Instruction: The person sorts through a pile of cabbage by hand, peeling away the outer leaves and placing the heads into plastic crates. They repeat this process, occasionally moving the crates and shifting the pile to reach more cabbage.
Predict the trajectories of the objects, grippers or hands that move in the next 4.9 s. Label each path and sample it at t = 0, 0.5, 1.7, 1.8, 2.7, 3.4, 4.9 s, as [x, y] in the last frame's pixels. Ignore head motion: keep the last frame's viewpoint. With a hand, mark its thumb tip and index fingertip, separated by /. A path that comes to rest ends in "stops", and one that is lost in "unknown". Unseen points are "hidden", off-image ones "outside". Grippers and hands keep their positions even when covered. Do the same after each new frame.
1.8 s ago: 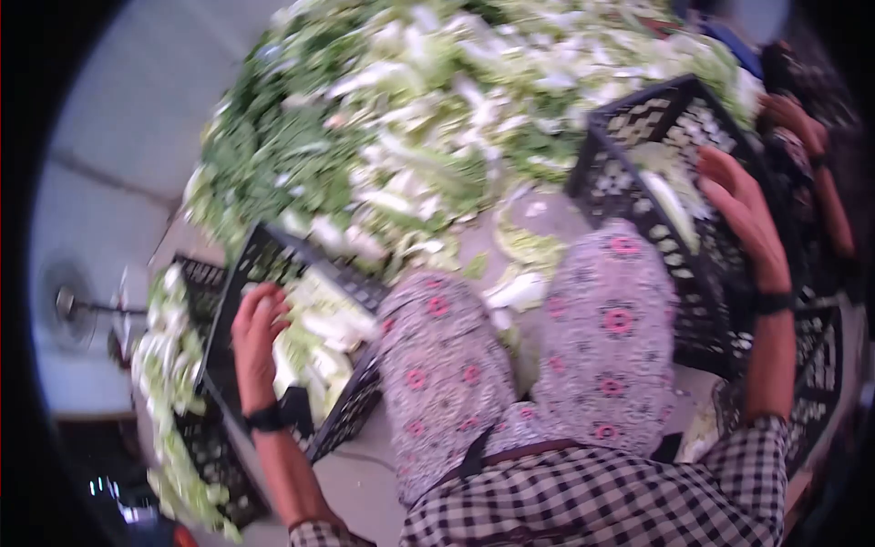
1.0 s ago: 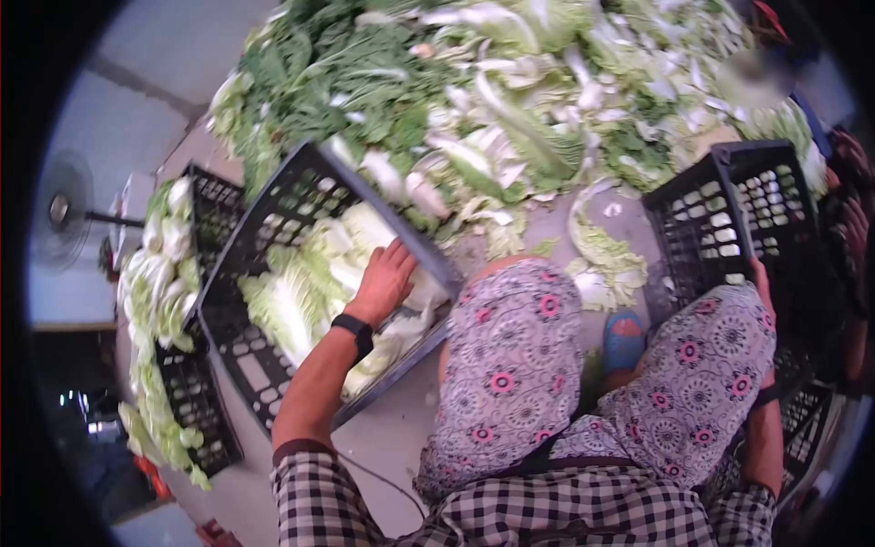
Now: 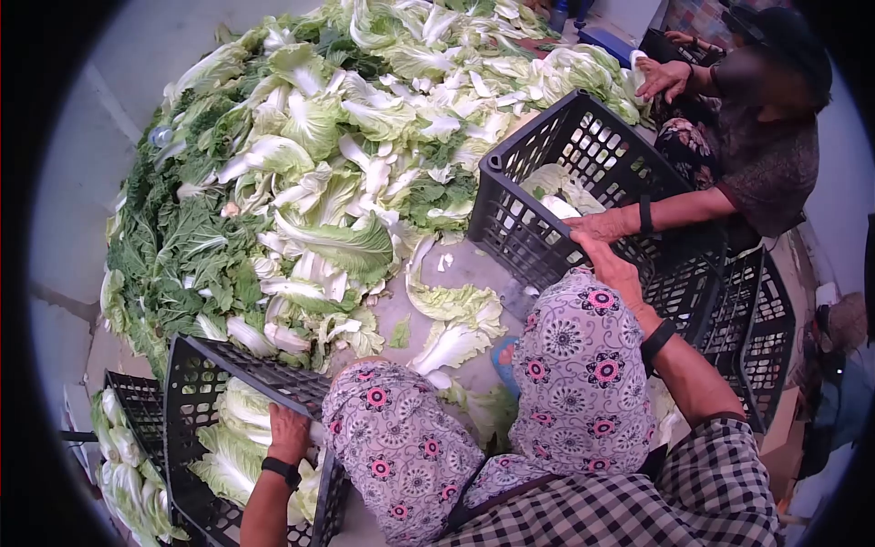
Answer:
white napa cabbage head: [254, 408] [248, 427] [326, 354] [314, 360] [210, 362] [324, 383] [268, 420]
long white cabbage leaf: hidden hidden [406, 263] [408, 258] [410, 202] [409, 276] [409, 276]
left hand: [310, 429]/[310, 406] [262, 440]/[235, 413] [390, 398]/[247, 343] [376, 415]/[244, 337] [216, 360]/[150, 339] [361, 434]/[238, 354] outside/[146, 457]
right hand: [583, 269]/[576, 233] [581, 271]/[575, 233] [437, 467]/[418, 377] [435, 477]/[396, 423] [477, 385]/[444, 262] [522, 279]/[480, 218] [504, 489]/[514, 308]

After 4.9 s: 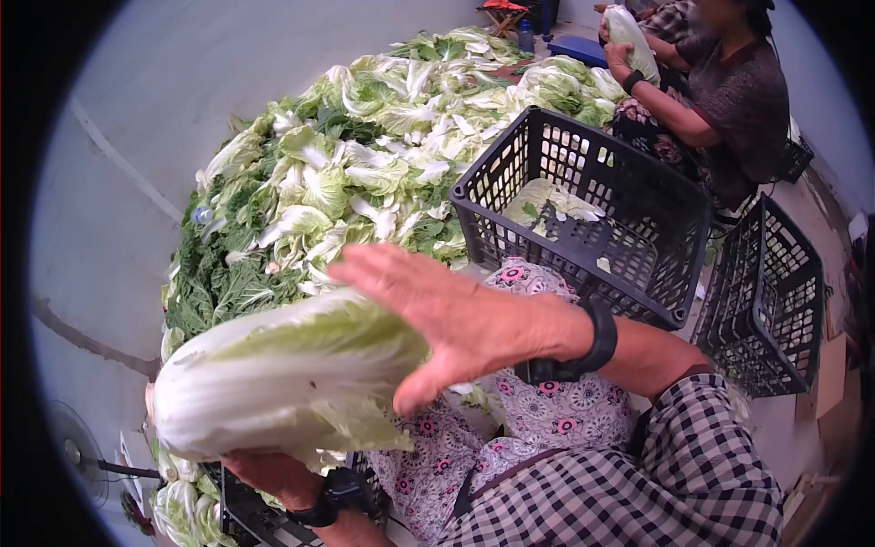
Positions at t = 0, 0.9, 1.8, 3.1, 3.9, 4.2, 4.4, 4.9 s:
white napa cabbage head: [287, 376] [557, 161] [553, 216] hidden [525, 214] stops
pale ruffled napa cabbage: [292, 436] [292, 436] [292, 436] [303, 436] [214, 403] [273, 369] [317, 397] [446, 192]
left hand: [210, 441]/[205, 403] [388, 377]/[373, 296] [280, 417]/[282, 396] [327, 449]/[329, 434] [209, 416]/[185, 393] [204, 407]/[202, 359] [254, 446]/[248, 362] [403, 413]/[350, 340]
right hand: [399, 399]/[339, 266] [620, 197]/[586, 149] [580, 219]/[583, 195] [532, 257]/[539, 244] [537, 248]/[537, 217] [426, 344]/[410, 189] [423, 471]/[327, 333] [486, 238]/[451, 175]

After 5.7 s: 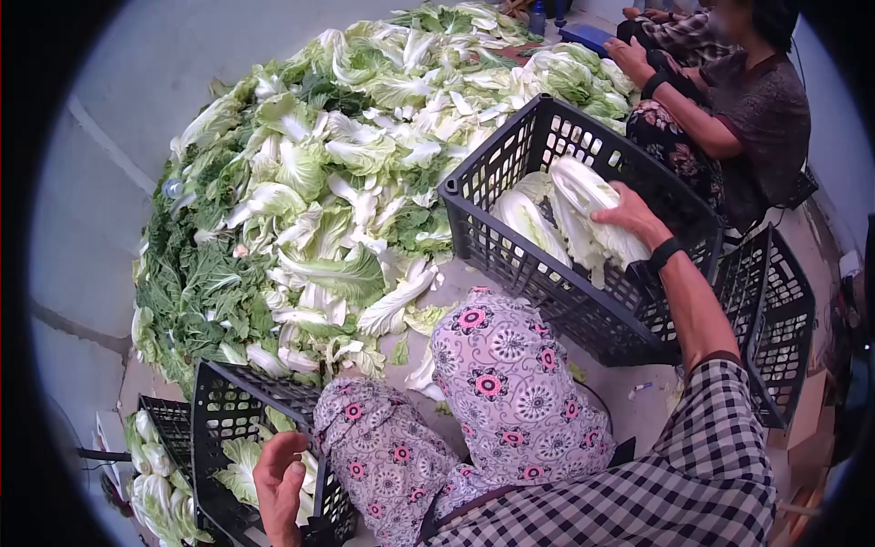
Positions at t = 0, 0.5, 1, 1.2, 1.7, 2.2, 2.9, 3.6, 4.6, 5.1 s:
pale ruffled napa cabbage: [595, 212] [565, 206] hidden hidden hidden hidden hidden hidden hidden hidden
large green-tipped napa cabbage: [243, 470] [243, 470] [243, 470] [243, 470] [257, 487] [256, 483] [254, 475] [257, 473] [174, 405] [222, 360]
broad white-stemmed cabbage leaf: hidden hidden hidden hidden hidden hidden hidden hidden [234, 416] [291, 399]
left hand: [303, 464]/[293, 437] [285, 463]/[276, 440] [245, 500]/[247, 501] [266, 504]/[265, 509] [280, 500]/[284, 507] [281, 496]/[280, 500] [274, 492]/[272, 493] [275, 482]/[278, 479] [157, 450]/[175, 395] [186, 423]/[219, 358]
right hand: [594, 218]/[607, 188] [557, 242]/[553, 216] unknown

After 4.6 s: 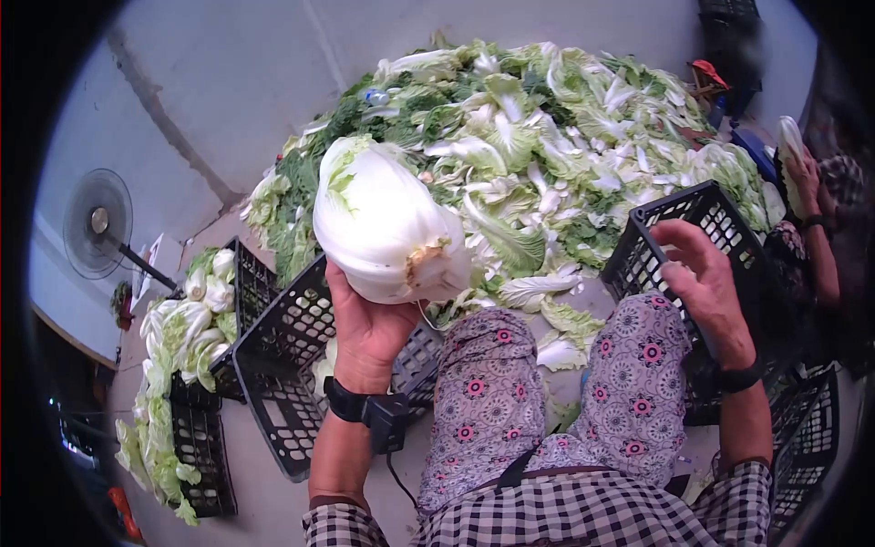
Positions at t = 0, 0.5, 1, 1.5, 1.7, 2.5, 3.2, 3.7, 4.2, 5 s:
large green-tipped napa cabbage: [386, 226] [492, 218] [468, 222] [567, 272] [554, 297] [535, 282] [713, 228] [780, 248] [735, 268] [693, 291]
broad white-stemmed cabbage leaf: [448, 267] [548, 257] [589, 232] hidden hidden hidden hidden hidden hidden [612, 299]
left hand: [326, 249]/[388, 221] [427, 236]/[481, 214] [388, 251]/[433, 224] [424, 315]/[458, 315] [373, 313]/[418, 296] [396, 333]/[414, 294] [463, 323]/[453, 260] [500, 343]/[490, 306] [459, 343]/[449, 318] [448, 354]/[445, 337]
right hand: [665, 271]/[660, 231] [569, 301]/[585, 207] [600, 259]/[603, 173] [580, 313]/[555, 263] [576, 309]/[595, 226] [629, 389]/[563, 219] [701, 302]/[640, 213] [798, 285]/[796, 246] [752, 293]/[754, 264] [712, 303]/[723, 280]

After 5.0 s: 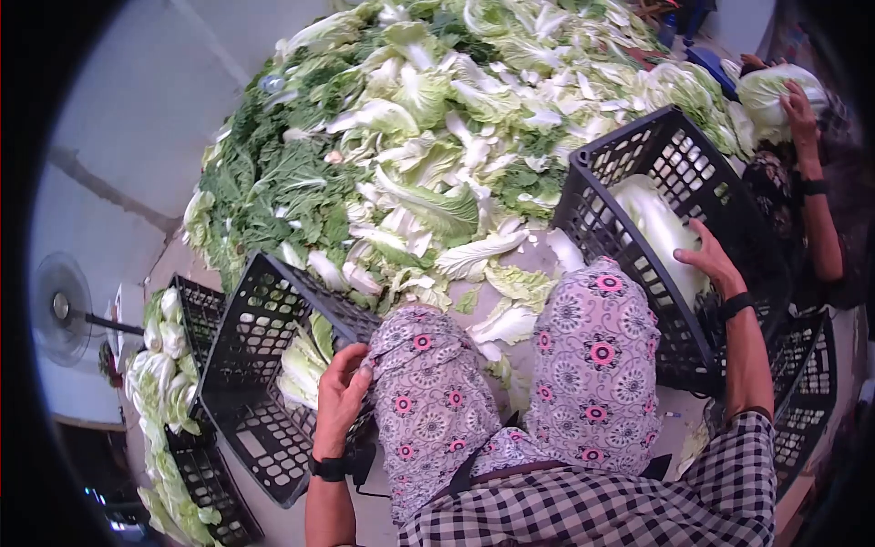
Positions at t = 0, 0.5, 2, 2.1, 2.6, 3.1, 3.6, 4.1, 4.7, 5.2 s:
large green-tipped napa cabbage: [659, 239] hidden hidden hidden [682, 259] stops
slender napa cabbage: [305, 366] [305, 366] [214, 347] [228, 361] [420, 330] [366, 343] [422, 310] [641, 181] [687, 204] [675, 234]
left hand: [369, 371]/[365, 350] [282, 371]/[274, 361] [197, 358]/[174, 325] [218, 419]/[170, 328] [432, 444]/[336, 316] [412, 373]/[388, 340] [391, 389]/[403, 314] [392, 382]/[370, 323] [362, 411]/[346, 382] [364, 410]/[348, 384]
right hand: [683, 253]/[694, 222] [634, 256]/[634, 224] [616, 228]/[629, 164] [488, 363]/[481, 175] [424, 401]/[421, 254] [463, 473]/[394, 287] [492, 409]/[463, 259] [665, 257]/[666, 167] [698, 232]/[708, 193] [684, 252]/[687, 223]

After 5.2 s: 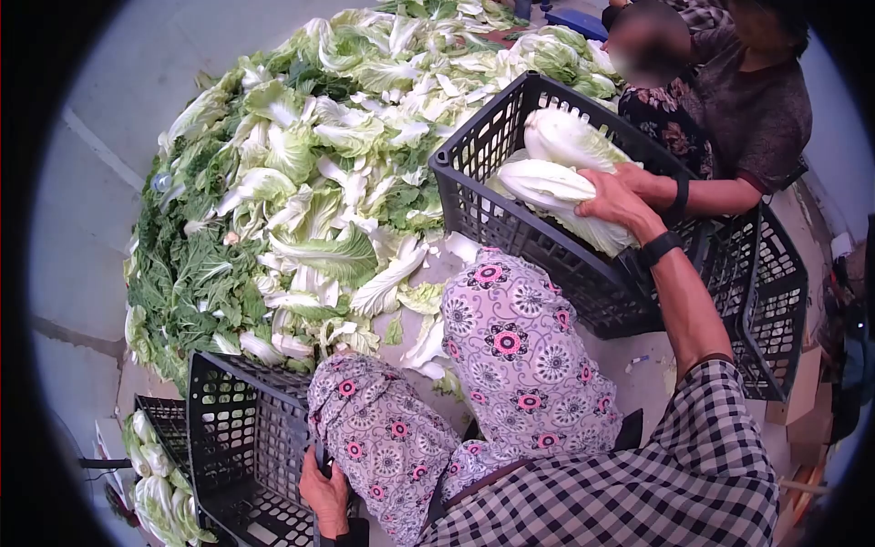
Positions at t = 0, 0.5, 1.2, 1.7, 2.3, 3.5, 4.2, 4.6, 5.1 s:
slender napa cabbage: [563, 198] [547, 216] hidden hidden hidden hidden hidden hidden hidden
small yellowish napa cabbage: [308, 496] [308, 496] [308, 496] [329, 480] [218, 463] [577, 149] hidden hidden hidden
left hand: [335, 467]/[311, 449] [335, 467]/[310, 449] [285, 468]/[274, 453] [336, 483]/[325, 462] [208, 461]/[203, 445] [331, 474]/[308, 453] [352, 506]/[344, 491] [299, 537]/[332, 519] [308, 526]/[316, 512]
right hand: [578, 212]/[573, 183] [556, 202]/[554, 187] [543, 240]/[535, 220] [540, 245]/[535, 228] [538, 217]/[534, 196] [592, 133]/[603, 90] [492, 235]/[470, 201] [467, 269]/[449, 223] [437, 292]/[418, 243]

